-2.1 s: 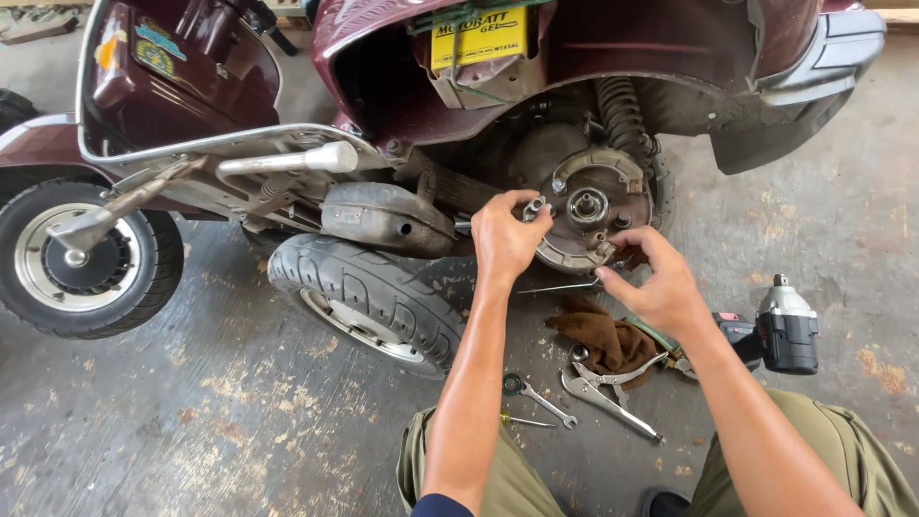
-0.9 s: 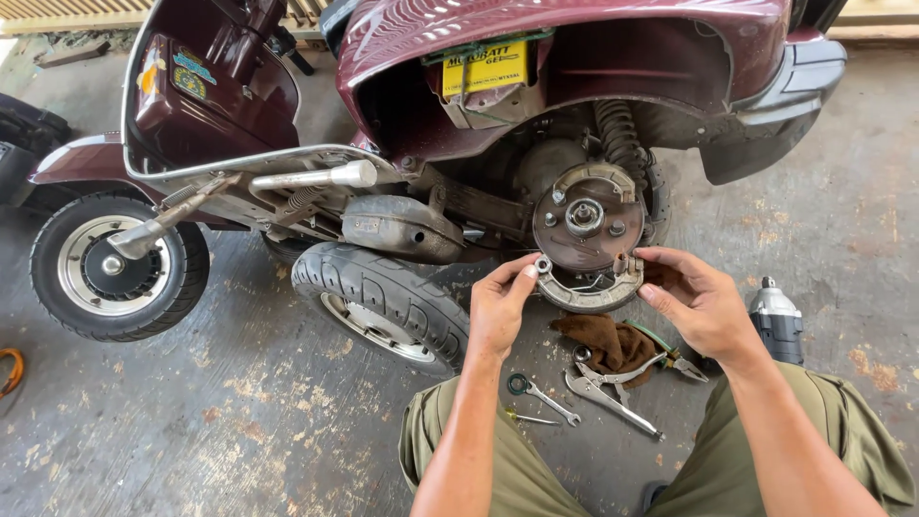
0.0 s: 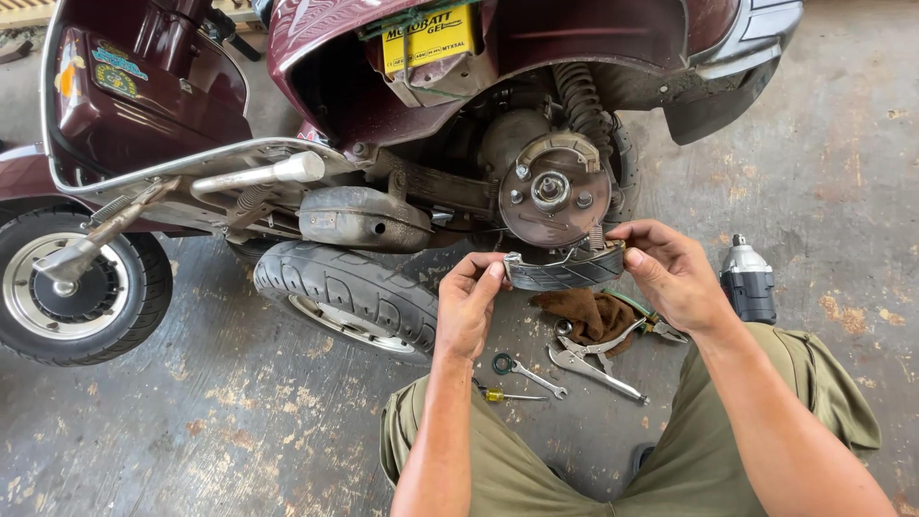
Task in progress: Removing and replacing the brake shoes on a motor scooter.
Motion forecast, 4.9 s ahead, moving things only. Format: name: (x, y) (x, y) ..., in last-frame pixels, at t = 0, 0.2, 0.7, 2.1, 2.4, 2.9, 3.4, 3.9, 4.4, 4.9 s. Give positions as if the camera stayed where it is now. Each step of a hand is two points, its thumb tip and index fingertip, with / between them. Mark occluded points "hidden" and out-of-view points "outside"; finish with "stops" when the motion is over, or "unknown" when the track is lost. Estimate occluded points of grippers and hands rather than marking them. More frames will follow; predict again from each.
curved brake shoe with spring: (566, 273) (567, 273) (572, 278) (585, 328) (559, 249) (561, 242) (563, 241) (566, 242) (569, 254) (576, 275)
left hand: (500, 268)/(507, 257) (503, 270)/(509, 261) (507, 277)/(511, 267) (518, 310)/(518, 282) (489, 268)/(508, 275) (490, 261)/(508, 273) (488, 259)/(512, 268) (496, 261)/(520, 265) (493, 268)/(519, 262) (503, 276)/(518, 267)
right hand: (628, 253)/(614, 231) (630, 254)/(614, 232) (638, 258)/(620, 238) (655, 309)/(646, 235) (632, 267)/(597, 267) (627, 255)/(592, 274) (632, 257)/(596, 276) (636, 257)/(594, 270) (644, 273)/(619, 256) (656, 290)/(632, 260)

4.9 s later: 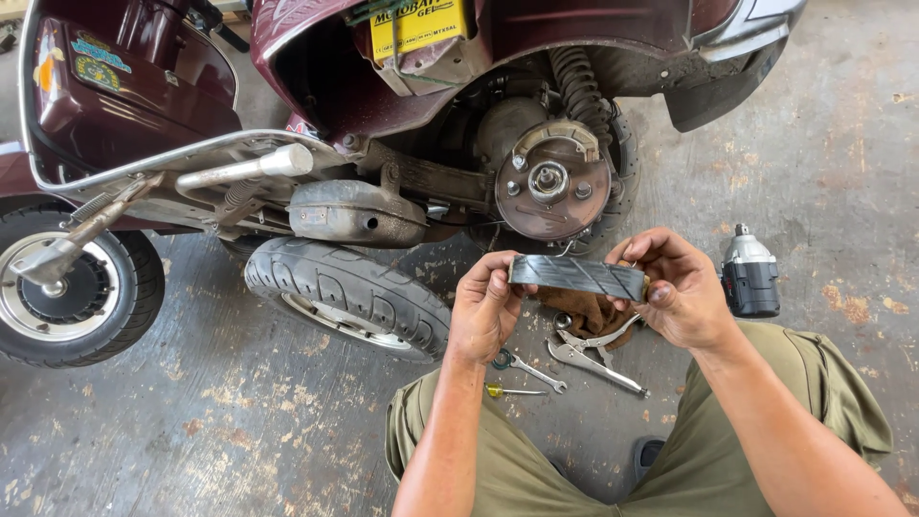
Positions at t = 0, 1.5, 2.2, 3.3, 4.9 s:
curved brake shoe with spring: (577, 274) (578, 237) (522, 321) stops
curved brake shoe: (557, 129) (557, 129) (557, 129) (562, 111) hidden
left hand: (502, 275)/(517, 265) (534, 265)/(535, 244) (497, 265)/(501, 247) (537, 162)/(514, 131) (526, 167)/(518, 174)
right hand: (661, 288)/(636, 257) (631, 283)/(632, 244) (534, 311)/(545, 304) (603, 156)/(611, 105) unknown

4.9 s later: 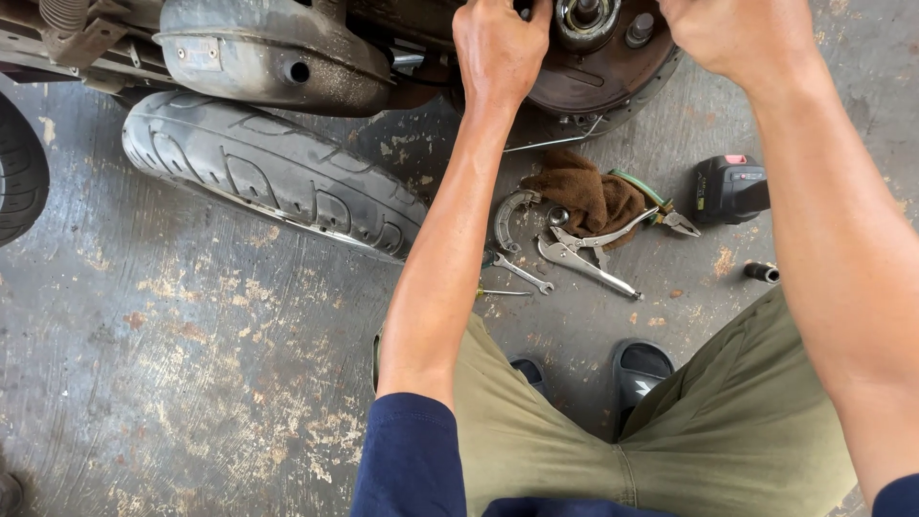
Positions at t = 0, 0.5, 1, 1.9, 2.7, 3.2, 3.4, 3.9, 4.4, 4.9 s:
curved brake shoe: hidden outside outside (898, 366) (846, 424) (839, 389) (804, 324) (787, 313) (803, 376) (797, 388)
left hand: outside/(529, 6) (548, 7)/outside outside (599, 281)/(586, 265) (632, 354)/(647, 389) (662, 349)/(636, 327) (664, 375)/(622, 188) (649, 294)/(631, 232) (674, 307)/(644, 270) (663, 303)/(642, 277)

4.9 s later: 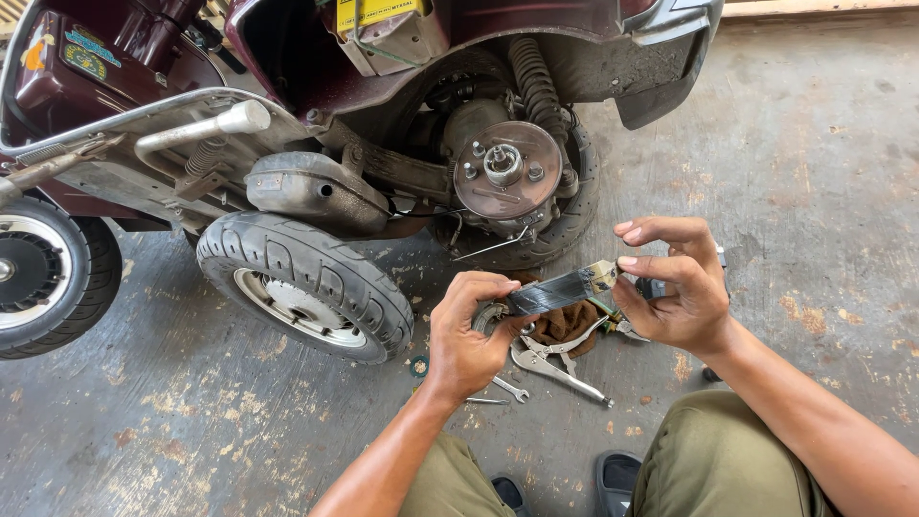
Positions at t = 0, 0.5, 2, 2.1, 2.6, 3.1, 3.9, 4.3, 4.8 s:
curved brake shoe: (554, 293) (557, 295) (629, 347) (636, 355) (644, 373) (630, 383) stops
left hand: (537, 312)/(516, 289) (537, 313)/(520, 290) (608, 376)/(592, 346) (613, 379)/(596, 350) (623, 370)/(609, 353) (542, 315)/(533, 298) (552, 275)/(561, 292) (543, 291)/(554, 305) (490, 267)/(515, 278)
right hand: (607, 268)/(623, 261) (606, 262)/(622, 254) (660, 372)/(673, 360) (663, 384)/(675, 375) (667, 408)/(680, 399) (617, 339)/(608, 311) (591, 343)/(585, 288) (587, 344)/(576, 309) (620, 308)/(610, 310)

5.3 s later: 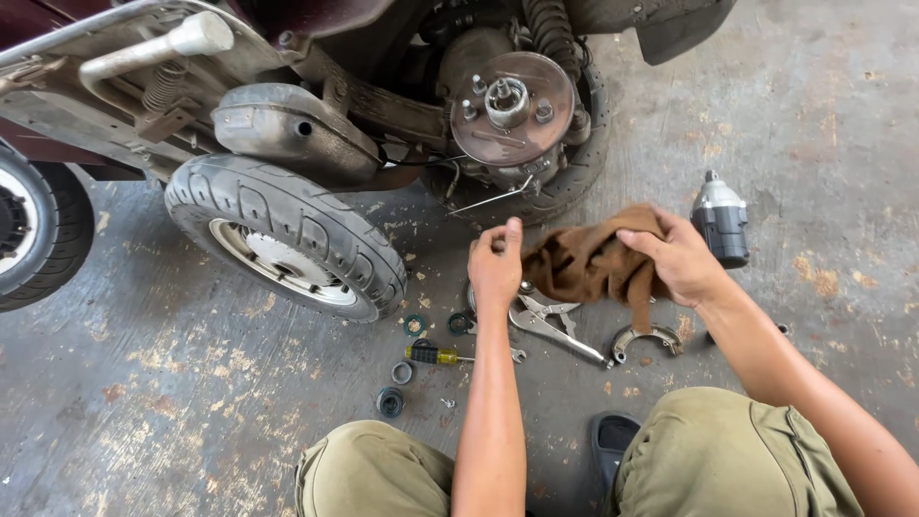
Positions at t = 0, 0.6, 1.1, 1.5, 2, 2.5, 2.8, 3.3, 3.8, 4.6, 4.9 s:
brown rag: (600, 261) (599, 156) (553, 124) (553, 140) (550, 138) (568, 139) (537, 132) (555, 148) stops
left hand: (517, 224)/(511, 236) (453, 141)/(453, 154) (471, 150)/(474, 154) (472, 154)/(475, 159) (471, 153)/(474, 158) (471, 155)/(473, 160) (469, 151)/(465, 152) (475, 151)/(474, 146) (475, 161)/(474, 152) stops
right hand: (619, 234)/(620, 217) (587, 167)/(593, 166) (520, 176)/(546, 174) (517, 178)/(546, 189) (512, 180)/(540, 191) (567, 127)/(561, 104) (537, 92)/(545, 96) (541, 107)/(553, 106) (531, 105)/(541, 104) (526, 98)/(533, 99) (524, 96)/(526, 100)

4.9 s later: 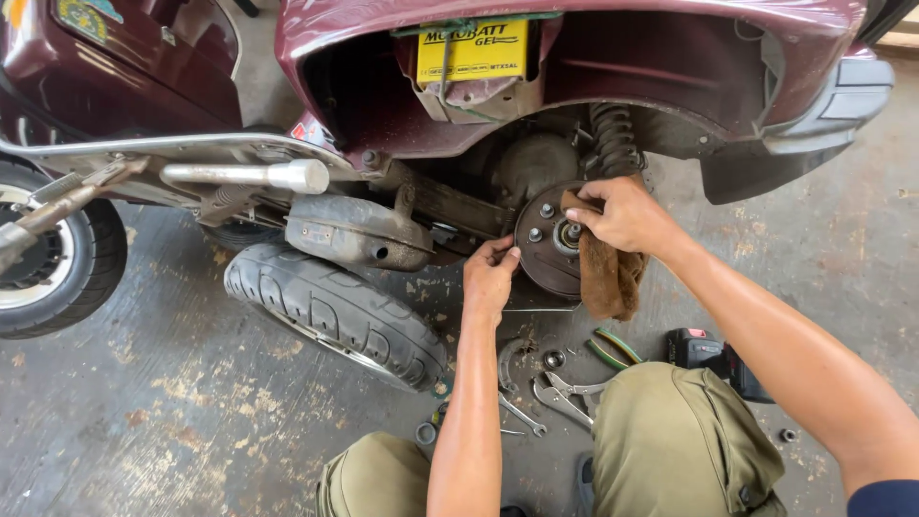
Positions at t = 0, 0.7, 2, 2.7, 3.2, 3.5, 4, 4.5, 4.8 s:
brown rag: (609, 266) (605, 253) (605, 253) (605, 253) (604, 251) (607, 249) (634, 228) (634, 235) (634, 238)
left hand: (517, 250)/(514, 238) (516, 248)/(513, 236) (513, 245)/(508, 235) (513, 245)/(509, 235) (512, 242)/(509, 232) (512, 242)/(508, 232) (549, 208)/(542, 200) (553, 198)/(543, 200) (523, 235)/(515, 240)
right hand: (579, 213)/(579, 211) (575, 208)/(575, 209) (557, 214)/(560, 212) (555, 215)/(558, 212) (559, 210)/(562, 206) (555, 212)/(557, 206) (649, 185)/(652, 185) (644, 208)/(648, 209) (645, 214)/(648, 215)

